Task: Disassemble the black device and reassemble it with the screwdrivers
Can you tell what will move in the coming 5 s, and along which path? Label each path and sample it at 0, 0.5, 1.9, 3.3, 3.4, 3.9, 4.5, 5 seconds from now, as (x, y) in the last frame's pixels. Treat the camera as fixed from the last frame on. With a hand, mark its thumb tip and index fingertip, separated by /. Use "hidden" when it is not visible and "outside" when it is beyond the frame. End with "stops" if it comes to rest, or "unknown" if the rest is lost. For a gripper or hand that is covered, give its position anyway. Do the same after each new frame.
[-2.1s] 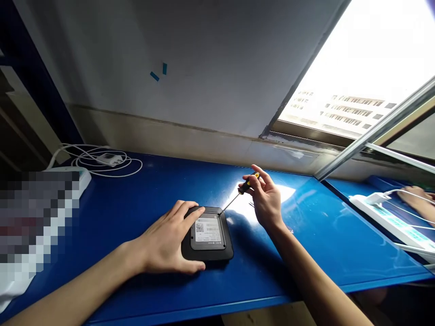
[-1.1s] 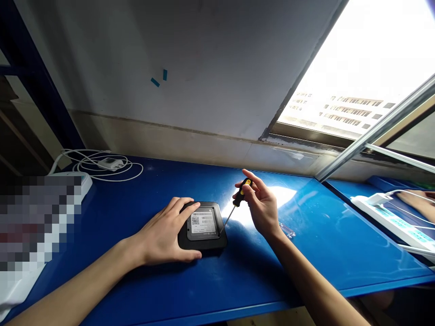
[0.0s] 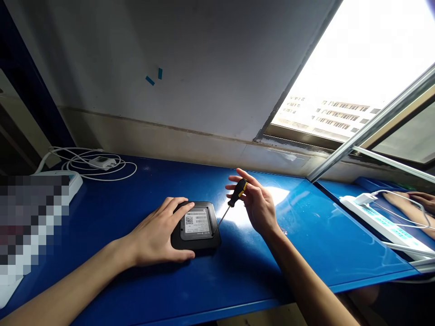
black and yellow screwdriver: (232, 201) (231, 201) (221, 206) (217, 209) stops
black device cover with white label: (196, 225) (197, 226) (204, 229) stops
left hand: (191, 256)/(195, 206) (190, 257)/(195, 206) (200, 264)/(198, 206) (202, 269)/(202, 210) stops
right hand: (245, 181)/(236, 170) (241, 182)/(236, 171) (234, 190)/(235, 173) (235, 192)/(230, 181) (239, 191)/(231, 176) (232, 192)/(230, 173) (232, 193)/(229, 178) (224, 196)/(228, 181)

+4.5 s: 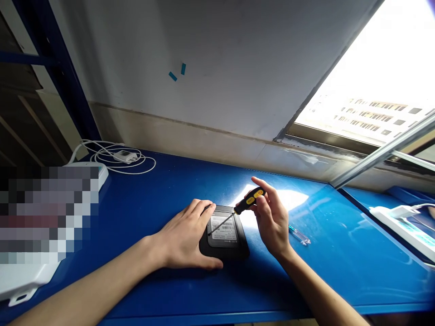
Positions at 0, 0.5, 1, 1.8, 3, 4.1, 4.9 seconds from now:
black and yellow screwdriver: (239, 208) (241, 210) (259, 194) (261, 195) (259, 195) (257, 203) (257, 203)
black device cover with white label: (224, 231) (224, 231) (222, 232) (222, 232) (222, 231) (216, 220) (216, 220)
left hand: (221, 270)/(219, 209) (221, 269)/(221, 209) (219, 269)/(218, 208) (219, 270)/(217, 208) (219, 269)/(218, 208) (215, 250)/(211, 200) (215, 251)/(212, 201)
right hand: (257, 195)/(253, 179) (249, 197)/(252, 182) (267, 182)/(275, 173) (282, 181)/(277, 173) (278, 181)/(277, 174) (271, 187)/(272, 179) (279, 185)/(270, 175)

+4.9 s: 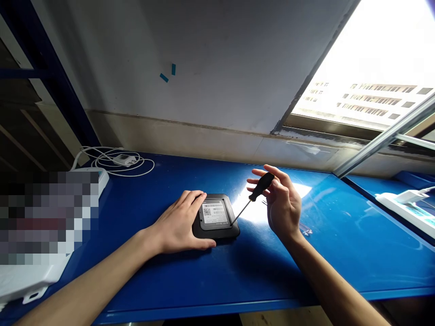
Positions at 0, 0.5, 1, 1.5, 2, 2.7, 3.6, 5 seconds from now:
black and yellow screwdriver: (253, 197) (253, 197) (253, 194) (234, 202) (234, 201) (234, 200) (253, 191) (248, 209)
blue clear-handled screwdriver: (304, 229) (304, 229) (304, 229) hidden hidden hidden hidden (291, 220)
black device cover with white label: (215, 216) (215, 216) (216, 216) (225, 226) (225, 225) (225, 225) (224, 226) (220, 224)
left hand: (214, 245)/(211, 198) (215, 247)/(209, 197) (215, 246)/(208, 196) (225, 262)/(217, 203) (224, 262)/(219, 204) (224, 262)/(220, 205) (222, 262)/(219, 203) (218, 256)/(214, 201)
right hand: (274, 176)/(265, 168) (266, 176)/(265, 171) (265, 176)/(269, 164) (248, 189)/(254, 177) (250, 187)/(251, 175) (250, 186)/(251, 175) (262, 177)/(266, 164) (301, 231)/(299, 219)

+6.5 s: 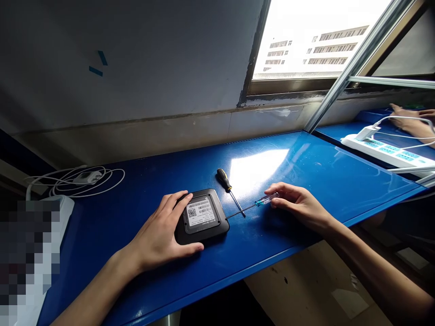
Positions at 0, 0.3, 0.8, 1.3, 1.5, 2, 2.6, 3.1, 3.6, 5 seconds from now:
blue clear-handled screwdriver: (260, 202) (260, 204) (259, 202) (256, 201) (243, 200) (226, 201) (254, 211) (258, 193) (247, 185) (246, 197)
right hand: (269, 200)/(264, 195) (269, 201)/(263, 197) (270, 201)/(260, 194) (269, 200)/(255, 191) (252, 199)/(239, 194) (243, 188)/(231, 193) (267, 209)/(256, 204) (269, 194)/(257, 188) (263, 185)/(250, 180) (253, 197)/(247, 195)

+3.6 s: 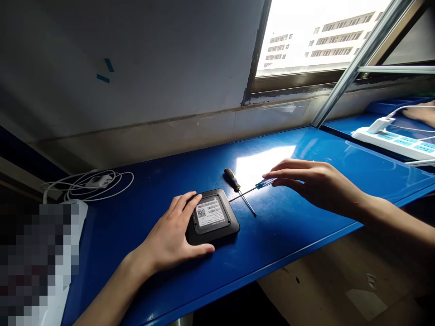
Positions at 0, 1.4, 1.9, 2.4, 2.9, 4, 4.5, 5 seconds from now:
blue clear-handled screwdriver: (260, 185) (256, 197) (272, 177) (260, 183) stops
left hand: (211, 245)/(203, 196) (210, 244)/(204, 196) (215, 250)/(199, 193) (214, 243)/(200, 192) (216, 248)/(201, 194) (213, 254)/(208, 204) (214, 254)/(205, 193) (210, 254)/(202, 191)
right hand: (275, 184)/(260, 179) (263, 196)/(256, 194) (279, 185)/(276, 180) (235, 186)/(236, 182) (207, 180)/(224, 194) (210, 180)/(221, 192) (209, 179)/(218, 193) (233, 246)/(214, 187)

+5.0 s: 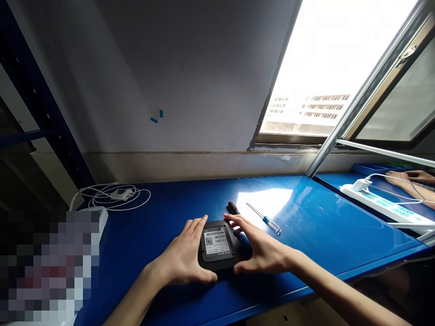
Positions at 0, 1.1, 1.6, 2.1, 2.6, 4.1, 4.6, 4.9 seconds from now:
black device cover with white label: (217, 244) (217, 244) (219, 243) (219, 243) (223, 235) (219, 205) (208, 216) (207, 215)
black device shell with green circuit board: hidden hidden (190, 248) (179, 252) hidden (159, 259) stops
left hand: (213, 282)/(210, 218) (208, 284)/(208, 218) (196, 282)/(195, 212) (177, 284)/(182, 211) unknown
right hand: (236, 275)/(222, 216) (232, 270)/(226, 216) (234, 269)/(231, 215) (234, 267)/(233, 215) (234, 258)/(238, 212) (216, 242)/(219, 186) (222, 239)/(214, 191) (221, 237)/(215, 190)

